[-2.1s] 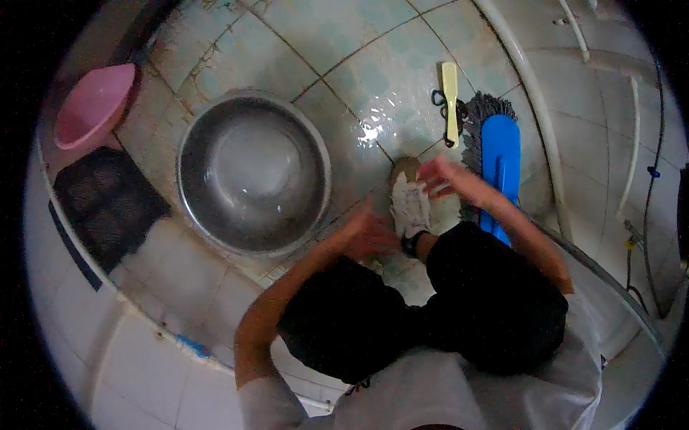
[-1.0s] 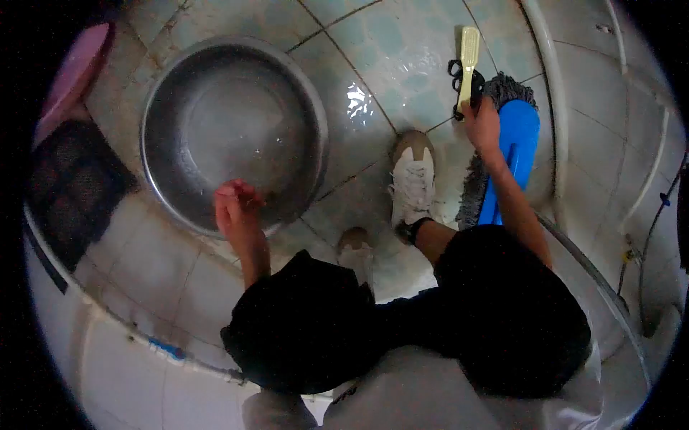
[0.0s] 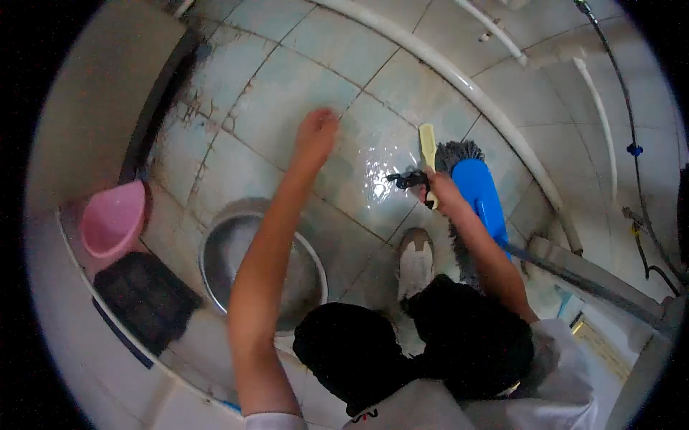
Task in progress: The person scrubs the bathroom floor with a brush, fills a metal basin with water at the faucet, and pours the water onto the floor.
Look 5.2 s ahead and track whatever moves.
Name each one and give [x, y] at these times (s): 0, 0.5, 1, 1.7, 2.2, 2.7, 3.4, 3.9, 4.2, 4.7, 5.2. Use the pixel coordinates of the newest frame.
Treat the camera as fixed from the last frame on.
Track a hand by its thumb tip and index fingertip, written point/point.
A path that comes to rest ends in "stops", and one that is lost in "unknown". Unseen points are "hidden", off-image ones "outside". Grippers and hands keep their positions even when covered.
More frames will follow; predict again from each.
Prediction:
yellow scrub brush with black cord: [430, 159] [373, 82] [357, 58] [324, 69] [289, 101] [353, 81] [334, 139] [331, 118] [345, 128] [306, 76] [283, 84]
left hand: [334, 121]/[333, 120] [274, 255]/[244, 255] [286, 248]/[253, 245] [284, 262]/[259, 263] [284, 306]/[267, 312] [289, 329]/[279, 338] [258, 249]/[251, 255] [264, 259]/[251, 257] [266, 259]/[252, 256] [259, 241]/[252, 235] [260, 251]/[251, 250]
right hand: [428, 167]/[421, 176] [373, 88]/[363, 103] [356, 58]/[345, 75] [324, 70]/[333, 84] [298, 108]/[310, 110] [362, 107]/[362, 97] [353, 146]/[355, 143] [344, 125]/[349, 125] [353, 125]/[358, 127] [318, 87]/[325, 82] [301, 76]/[300, 66]

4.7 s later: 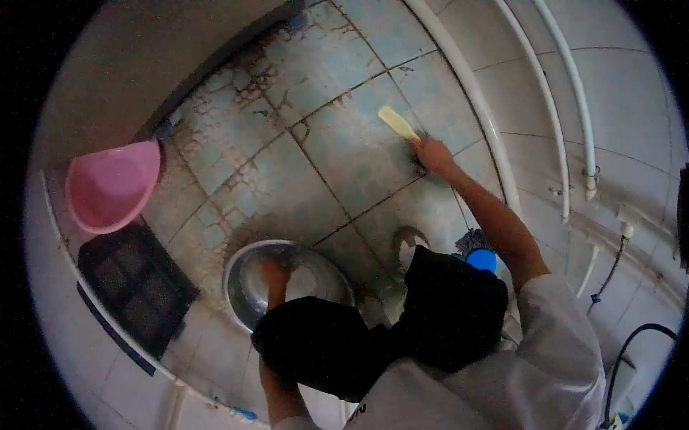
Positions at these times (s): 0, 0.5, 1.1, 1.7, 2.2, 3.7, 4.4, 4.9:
yellow scrub brush with black cord: [406, 130] [392, 138] [450, 158] [472, 186] [482, 198] [422, 65] [411, 38] [358, 37]
left hand: [291, 258]/[281, 247] [291, 268]/[278, 262] [290, 260]/[278, 259] unknown
right hand: [413, 148]/[418, 144] [411, 138]/[416, 130] [453, 182]/[462, 176] [460, 216]/[477, 203] [475, 206]/[469, 206] [425, 69]/[413, 82] [409, 45]/[403, 63] [364, 49]/[372, 59]

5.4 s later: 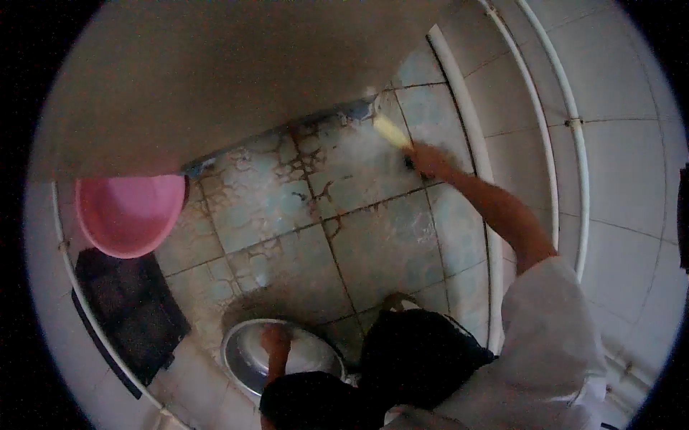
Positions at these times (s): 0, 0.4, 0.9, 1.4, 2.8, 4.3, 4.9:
yellow scrub brush with black cord: [399, 140] [395, 119] [303, 162] [307, 187] [292, 152] [233, 285] [179, 213]
left hand: [287, 333]/[279, 330] [285, 333]/[277, 330] [284, 327]/[277, 327] [284, 319]/[279, 321] [292, 330]/[272, 316] [294, 314]/[276, 301] [278, 311]/[272, 305]
right hand: [406, 155]/[410, 151] [399, 129]/[407, 132] [312, 180]/[314, 175] [322, 201]/[322, 196] [297, 166]/[300, 162] [236, 277]/[235, 264] [193, 227]/[197, 222]

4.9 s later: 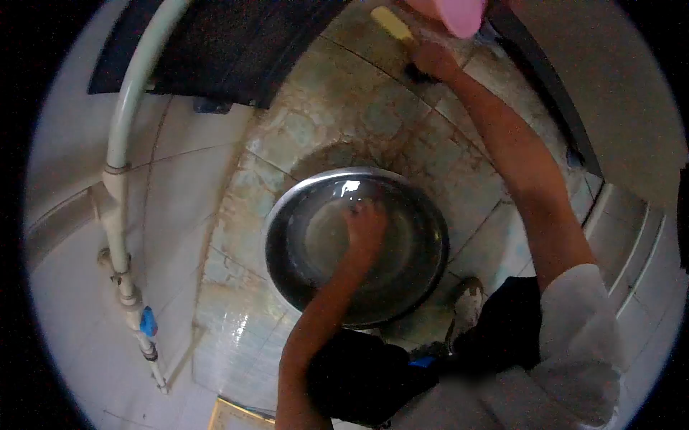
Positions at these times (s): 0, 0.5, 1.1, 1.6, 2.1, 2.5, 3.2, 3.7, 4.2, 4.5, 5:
yellow scrub brush with black cord: [403, 33] [337, 107] [389, 71] [366, 44] [406, 63] [460, 84] [484, 114] [536, 134] [532, 164] [536, 183] [553, 180]
left hand: [379, 219]/[376, 206] [382, 221]/[381, 208] [377, 221]/[374, 210] [377, 226]/[377, 216] [378, 236]/[375, 218] [375, 233]/[375, 220] [376, 237]/[374, 221] [373, 249]/[365, 222] [368, 242]/[362, 220] [357, 236]/[354, 220] [370, 248]/[362, 227]
right hand: [401, 60]/[402, 61] [355, 125]/[356, 112] [395, 100]/[396, 93] [379, 63]/[378, 61] [417, 83]/[419, 78] [463, 110]/[465, 109] [495, 129]/[499, 133] [515, 165]/[517, 162] [530, 183]/[533, 178] [533, 203]/[536, 198] [550, 195]/[552, 196]

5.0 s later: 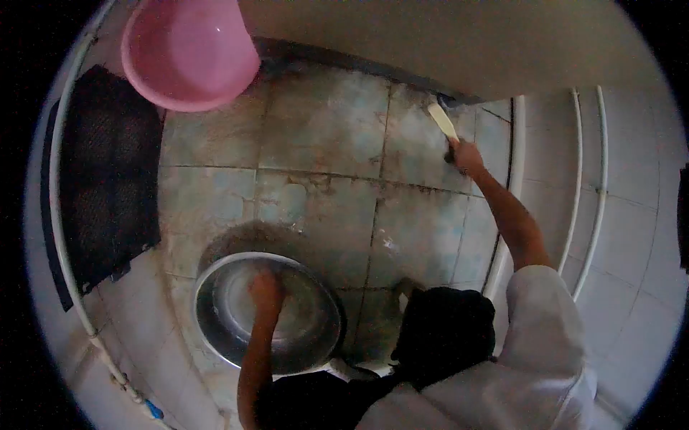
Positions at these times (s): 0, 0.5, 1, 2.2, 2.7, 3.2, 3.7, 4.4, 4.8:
yellow scrub brush with black cord: [447, 128] [423, 132] [371, 95] [290, 264] [340, 213] [539, 179] [562, 200] [572, 138] [452, 210]
round metal basin: [268, 313] [268, 313] [268, 313] [236, 348] [248, 304] [443, 225] [487, 237] [485, 200] [332, 210]
left hand: [287, 291]/[271, 277] [285, 290]/[267, 273] [284, 291]/[273, 273] [224, 396]/[220, 384] [199, 349]/[201, 343] [386, 251]/[385, 245] [442, 252]/[438, 251] [416, 252]/[423, 236] [267, 282]/[264, 269]
right hand: [450, 145]/[455, 143] [421, 153]/[430, 152] [384, 119]/[384, 117] [301, 303]/[305, 290] [339, 257]/[343, 245] [528, 206]/[523, 207] [554, 222]/[550, 224] [562, 160]/[559, 173] [464, 223]/[457, 228]

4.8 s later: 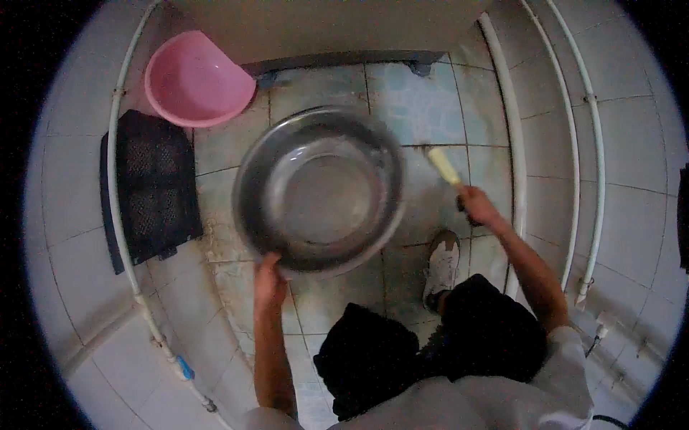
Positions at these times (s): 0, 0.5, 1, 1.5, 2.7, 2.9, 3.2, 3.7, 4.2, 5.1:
yellow scrub brush with black cord: [449, 174] [414, 166] [389, 126] [478, 78] [278, 169] [370, 166] [399, 118] [396, 147] [383, 126] [368, 92]
round metal basin: [321, 190] [249, 233] [252, 242] [252, 241] [239, 252] [250, 245] [254, 239] stops
left hand: [278, 254]/[278, 247] [249, 299]/[250, 291] [257, 303]/[258, 293] [253, 304]/[257, 297] [262, 315]/[259, 317] [278, 302]/[275, 301] [273, 302]/[273, 304] [265, 319]/[267, 320] [247, 367]/[244, 363] [175, 404]/[168, 385]
right hand: [461, 184]/[459, 191] [420, 166]/[429, 167] [401, 138]/[412, 147] [464, 87]/[468, 93] [291, 189]/[297, 184] [385, 166]/[394, 171] [410, 137]/[415, 135] [400, 146]/[415, 154] [411, 126]/[419, 125] [386, 103]/[390, 104]

